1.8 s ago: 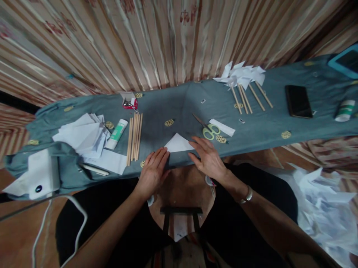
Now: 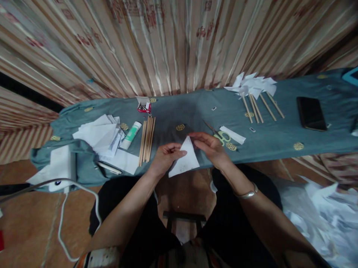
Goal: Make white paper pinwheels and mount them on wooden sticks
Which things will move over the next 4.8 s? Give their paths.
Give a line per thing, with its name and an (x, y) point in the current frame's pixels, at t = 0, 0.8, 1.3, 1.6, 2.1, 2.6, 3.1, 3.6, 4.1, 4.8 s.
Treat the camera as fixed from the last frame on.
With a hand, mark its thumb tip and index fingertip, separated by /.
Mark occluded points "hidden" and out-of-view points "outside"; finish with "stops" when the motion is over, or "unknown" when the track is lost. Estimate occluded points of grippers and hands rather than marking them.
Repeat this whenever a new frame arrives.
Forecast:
creased white paper square: (186, 159) (180, 152) (189, 145) (186, 145) (184, 151) (187, 151) stops
left hand: (190, 153)/(185, 149) (179, 140)/(176, 141) (184, 146)/(178, 137) (184, 144)/(182, 139) (178, 137)/(181, 140) (185, 144)/(185, 140) (180, 154)/(188, 149) (187, 165)/(191, 160) (190, 164)/(191, 158) (183, 160)/(183, 148)
right hand: (192, 142)/(188, 137) (184, 157)/(186, 157) (193, 143)/(196, 144) (191, 144)/(189, 144) (186, 155)/(186, 148) (191, 146)/(194, 148) (200, 150)/(194, 147) (205, 164)/(193, 155) (202, 157)/(196, 156) (193, 149)/(192, 151)

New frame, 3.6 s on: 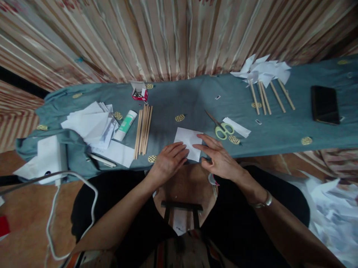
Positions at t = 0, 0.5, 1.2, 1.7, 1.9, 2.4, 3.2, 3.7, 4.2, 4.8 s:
creased white paper square: (189, 144) (189, 142) (187, 143) (186, 142) (185, 142) (185, 142) (185, 141) (187, 141) (186, 140) (185, 134)
left hand: (186, 159)/(190, 153) (188, 158)/(190, 151) (181, 153)/(182, 140) (178, 153)/(181, 147) (178, 153)/(180, 148) (178, 154)/(180, 148) (188, 164)/(189, 148) (185, 165)/(187, 149) (168, 171)/(173, 158) (173, 149)/(170, 132)
right hand: (205, 158)/(192, 148) (202, 150)/(195, 149) (192, 142)/(192, 144) (189, 137)/(191, 141) (188, 136)/(191, 141) (187, 136)/(192, 140) (187, 135)/(191, 139) (196, 140)/(198, 134) (204, 137)/(199, 138) (195, 142)/(195, 142)

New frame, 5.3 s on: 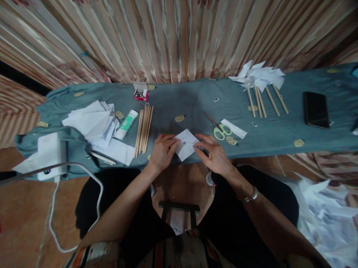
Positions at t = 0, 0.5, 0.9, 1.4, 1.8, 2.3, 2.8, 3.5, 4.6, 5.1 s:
creased white paper square: (186, 144) (187, 134) (188, 130) (184, 126) (184, 123) (188, 131) (190, 137) (184, 125) (176, 127) (164, 120)
green-handled scissors: (218, 128) (218, 128) (218, 127) (219, 124) (209, 131) (205, 128) (210, 127) (210, 127) (207, 128) (196, 142)
left hand: (178, 143)/(181, 142) (180, 142)/(180, 135) (181, 138)/(181, 129) (179, 133)/(178, 126) (186, 136)/(179, 126) (185, 139)/(180, 126) (184, 138)/(175, 121) (186, 136)/(162, 111) (185, 138)/(175, 121) (177, 129)/(163, 113)
right hand: (196, 150)/(192, 149) (224, 130)/(222, 125) (219, 132)/(221, 127) (219, 127)/(221, 125) (208, 133)/(210, 129) (210, 128)/(204, 129) (198, 140)/(200, 138) (191, 130)/(194, 131) (210, 134)/(209, 125) (197, 146)/(193, 143)

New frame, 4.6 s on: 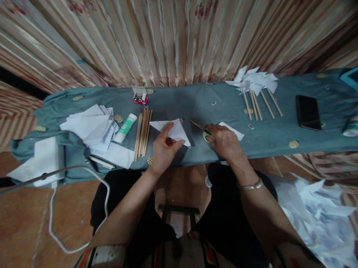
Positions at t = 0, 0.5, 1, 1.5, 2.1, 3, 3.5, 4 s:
creased white paper square: (175, 130) (163, 124) (169, 126) (172, 128) (176, 130) (188, 133) (191, 135) (192, 136)
green-handled scissors: (205, 131) (194, 144) (192, 151) (191, 151) (192, 152) (206, 153) (208, 153) (209, 153)
left hand: (184, 141)/(174, 124) (176, 133)/(162, 117) (181, 135)/(167, 119) (184, 138)/(171, 120) (188, 141)/(176, 123) (200, 147)/(189, 127) (202, 151)/(190, 129) (203, 151)/(192, 131)
right hand: (208, 136)/(207, 128) (195, 149)/(192, 146) (193, 157)/(183, 152) (190, 158)/(182, 153) (189, 156)/(185, 154) (201, 158)/(195, 157) (201, 158)/(199, 162) (202, 157)/(200, 160)

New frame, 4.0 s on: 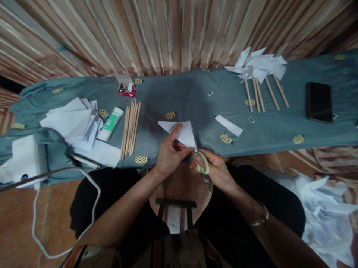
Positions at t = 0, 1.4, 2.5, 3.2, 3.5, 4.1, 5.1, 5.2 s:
creased white paper square: (183, 132) (173, 131) (173, 138) (168, 139) (167, 139) (168, 132) stops
green-handled scissors: (198, 154) (197, 126) (206, 114) (200, 114) (201, 115) stops
left hand: (195, 149)/(184, 126) (183, 142)/(173, 125) (176, 146)/(176, 129) (172, 144)/(151, 119) (170, 142)/(150, 118) (173, 144)/(151, 118) (166, 134)/(162, 134) (166, 134)/(161, 131)
right hand: (191, 158)/(191, 160) (193, 132)/(197, 121) (207, 121)/(212, 115) (203, 120)/(200, 123) (176, 128)/(174, 131) (174, 132)/(176, 126) (205, 124)/(208, 119) (205, 123)/(206, 120)

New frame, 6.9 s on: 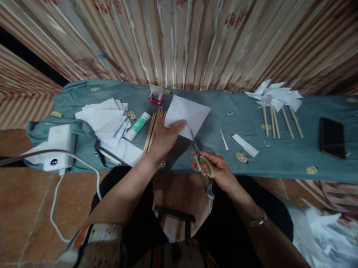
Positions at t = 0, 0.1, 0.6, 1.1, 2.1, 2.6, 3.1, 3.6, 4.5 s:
creased white paper square: (187, 116) (189, 117) (189, 119) (188, 118) (190, 122) (191, 123) (191, 123) (191, 122) (185, 116)
green-handled scissors: (199, 156) (199, 155) (199, 157) (199, 156) (201, 155) (201, 155) (201, 156) (201, 155) (211, 157)
left hand: (187, 121)/(182, 118) (187, 122)/(182, 119) (188, 123)/(183, 121) (188, 124)/(183, 121) (190, 127)/(184, 115) (191, 129)/(186, 122) (191, 128)/(184, 119) (191, 128)/(185, 121) (186, 121)/(181, 116)
right hand: (198, 164)/(191, 154) (198, 164)/(192, 153) (197, 164)/(191, 154) (197, 163)/(192, 156) (198, 161)/(194, 154) (198, 161)/(193, 155) (197, 160)/(193, 155) (197, 161)/(193, 156) (209, 161)/(203, 156)

